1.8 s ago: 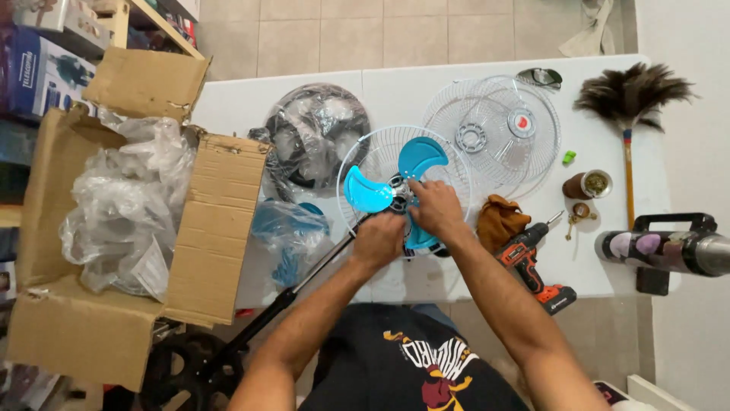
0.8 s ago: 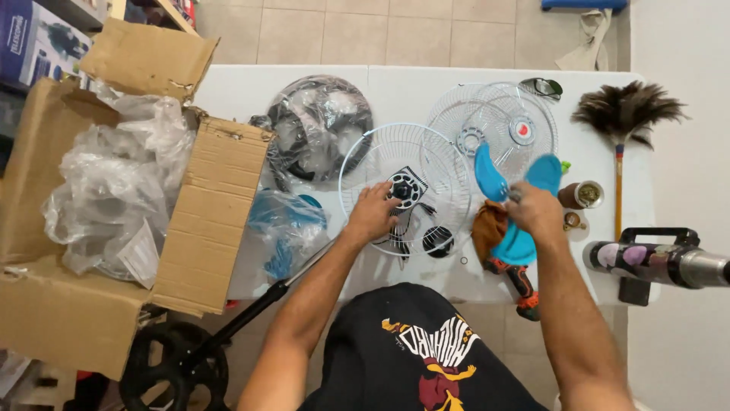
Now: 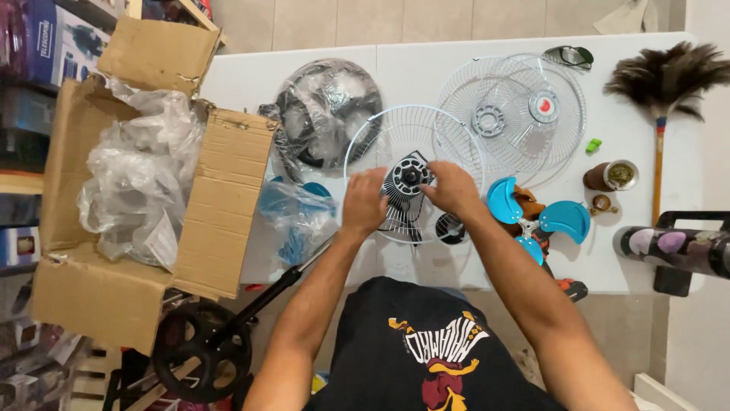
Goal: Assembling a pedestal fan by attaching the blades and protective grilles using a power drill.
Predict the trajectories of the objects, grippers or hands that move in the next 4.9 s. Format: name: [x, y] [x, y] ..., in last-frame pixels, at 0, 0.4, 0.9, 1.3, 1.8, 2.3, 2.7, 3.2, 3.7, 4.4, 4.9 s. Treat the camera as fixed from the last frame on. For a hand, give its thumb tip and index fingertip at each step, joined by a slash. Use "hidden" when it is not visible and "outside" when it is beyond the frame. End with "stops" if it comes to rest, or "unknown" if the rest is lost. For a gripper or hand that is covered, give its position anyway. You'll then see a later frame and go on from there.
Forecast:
left hand: [387, 197]/[387, 169] [404, 204]/[403, 152] [400, 202]/[402, 152] [402, 203]/[401, 152] [402, 203]/[400, 150] stops
right hand: [423, 184]/[429, 166] [403, 186]/[407, 172] [404, 187]/[403, 172] [406, 189]/[403, 173] [410, 185]/[398, 184] [411, 182]/[411, 170] [405, 188]/[398, 179] [403, 179]/[400, 174] [398, 186]/[392, 182] [398, 189]/[396, 182] [400, 187]/[399, 180]

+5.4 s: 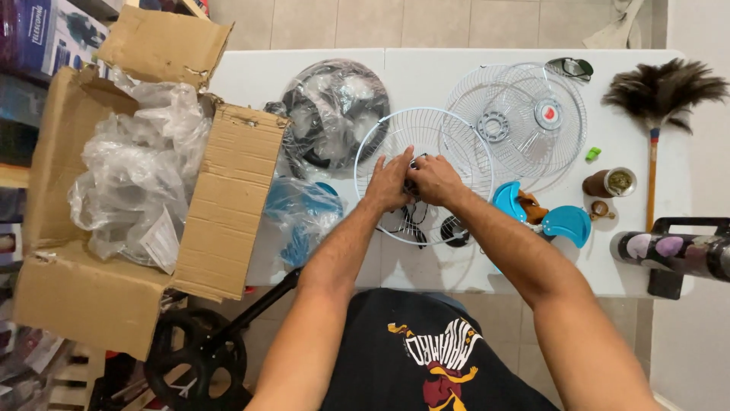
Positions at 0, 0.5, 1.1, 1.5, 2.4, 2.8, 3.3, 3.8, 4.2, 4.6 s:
left hand: [413, 205]/[411, 147] [411, 205]/[409, 147] [413, 204]/[411, 147] [417, 200]/[412, 143] [372, 206]/[367, 194] [368, 202]/[365, 188] [360, 171]/[356, 162] [365, 175]/[363, 166] [368, 170]/[352, 155] [376, 207]/[363, 180]
right hand: [411, 188]/[410, 179] [409, 191]/[416, 177] [420, 184]/[421, 177] [417, 187]/[409, 175] [505, 171]/[500, 158] [489, 180]/[491, 170] [473, 224]/[481, 222] [470, 227]/[480, 224] [449, 239]/[453, 242] [479, 203]/[488, 191]

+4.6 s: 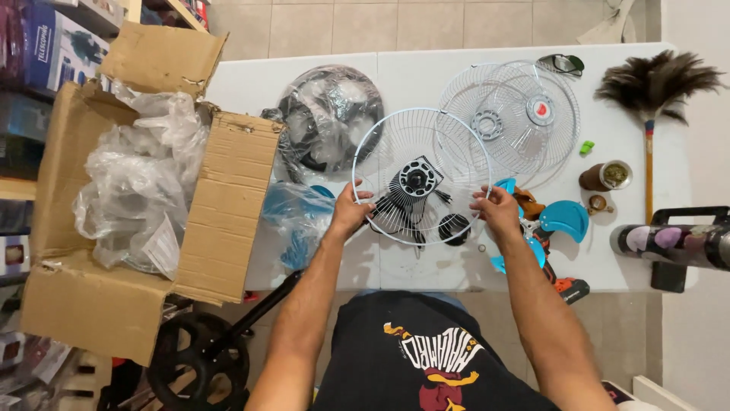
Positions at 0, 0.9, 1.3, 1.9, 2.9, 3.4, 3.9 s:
left hand: [373, 207]/[359, 181] [381, 215]/[371, 196] [380, 216]/[373, 197] [376, 213]/[368, 196] [369, 187]/[361, 166] [377, 223]/[365, 201] [378, 224]/[367, 203]
right hand: [475, 201]/[483, 188] [406, 199]/[409, 172] [408, 192]/[398, 190] [470, 161]/[488, 137] [472, 220]/[483, 214] [485, 198]/[487, 190] [484, 209]/[489, 195]

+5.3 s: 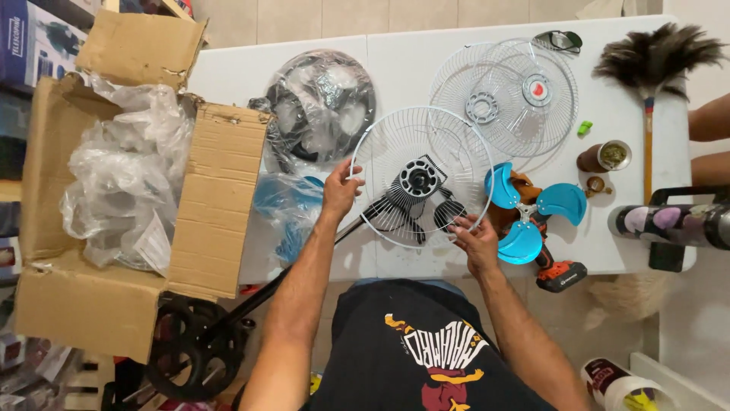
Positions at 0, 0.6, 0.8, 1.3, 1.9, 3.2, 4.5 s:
left hand: [359, 181]/[353, 159] [362, 169]/[360, 146] [360, 169]/[360, 144] [384, 180]/[393, 152] [403, 202]/[420, 158] [397, 209]/[416, 166] [397, 208]/[415, 167]
right hand: [455, 229]/[469, 216] [447, 238]/[462, 229] [443, 242]/[457, 233] [456, 233]/[468, 223] [455, 228]/[485, 208] [419, 197]/[433, 175] [424, 198]/[433, 175]

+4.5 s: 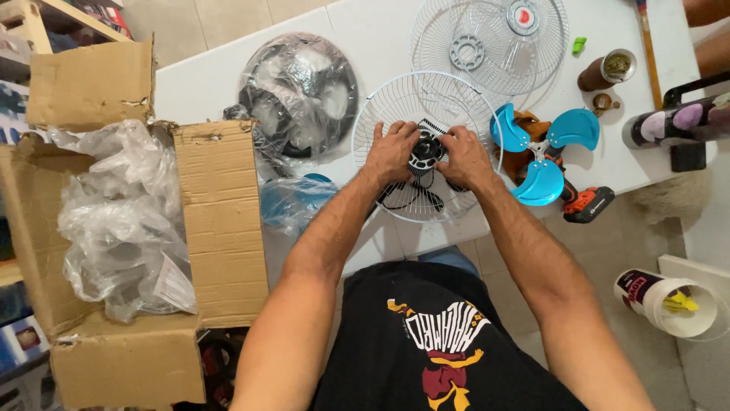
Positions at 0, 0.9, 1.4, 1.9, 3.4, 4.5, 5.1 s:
right hand: [436, 166]/[439, 140] [424, 161]/[425, 135] [425, 162]/[426, 143] [412, 153]/[435, 153] [412, 150]/[436, 156] [413, 150]/[438, 152] [424, 163]/[424, 143]

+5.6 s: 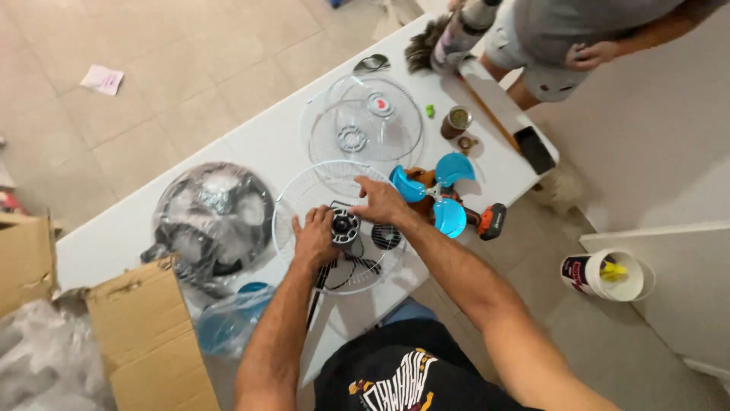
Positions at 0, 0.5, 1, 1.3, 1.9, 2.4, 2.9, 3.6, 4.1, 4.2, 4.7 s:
right hand: [352, 211]/[355, 180] [533, 97]/[586, 89] [377, 210]/[365, 190] [344, 233]/[341, 215] [333, 223]/[354, 218] [340, 235]/[353, 217] [341, 230]/[348, 217] [340, 230]/[345, 218] [329, 224]/[345, 217] stops

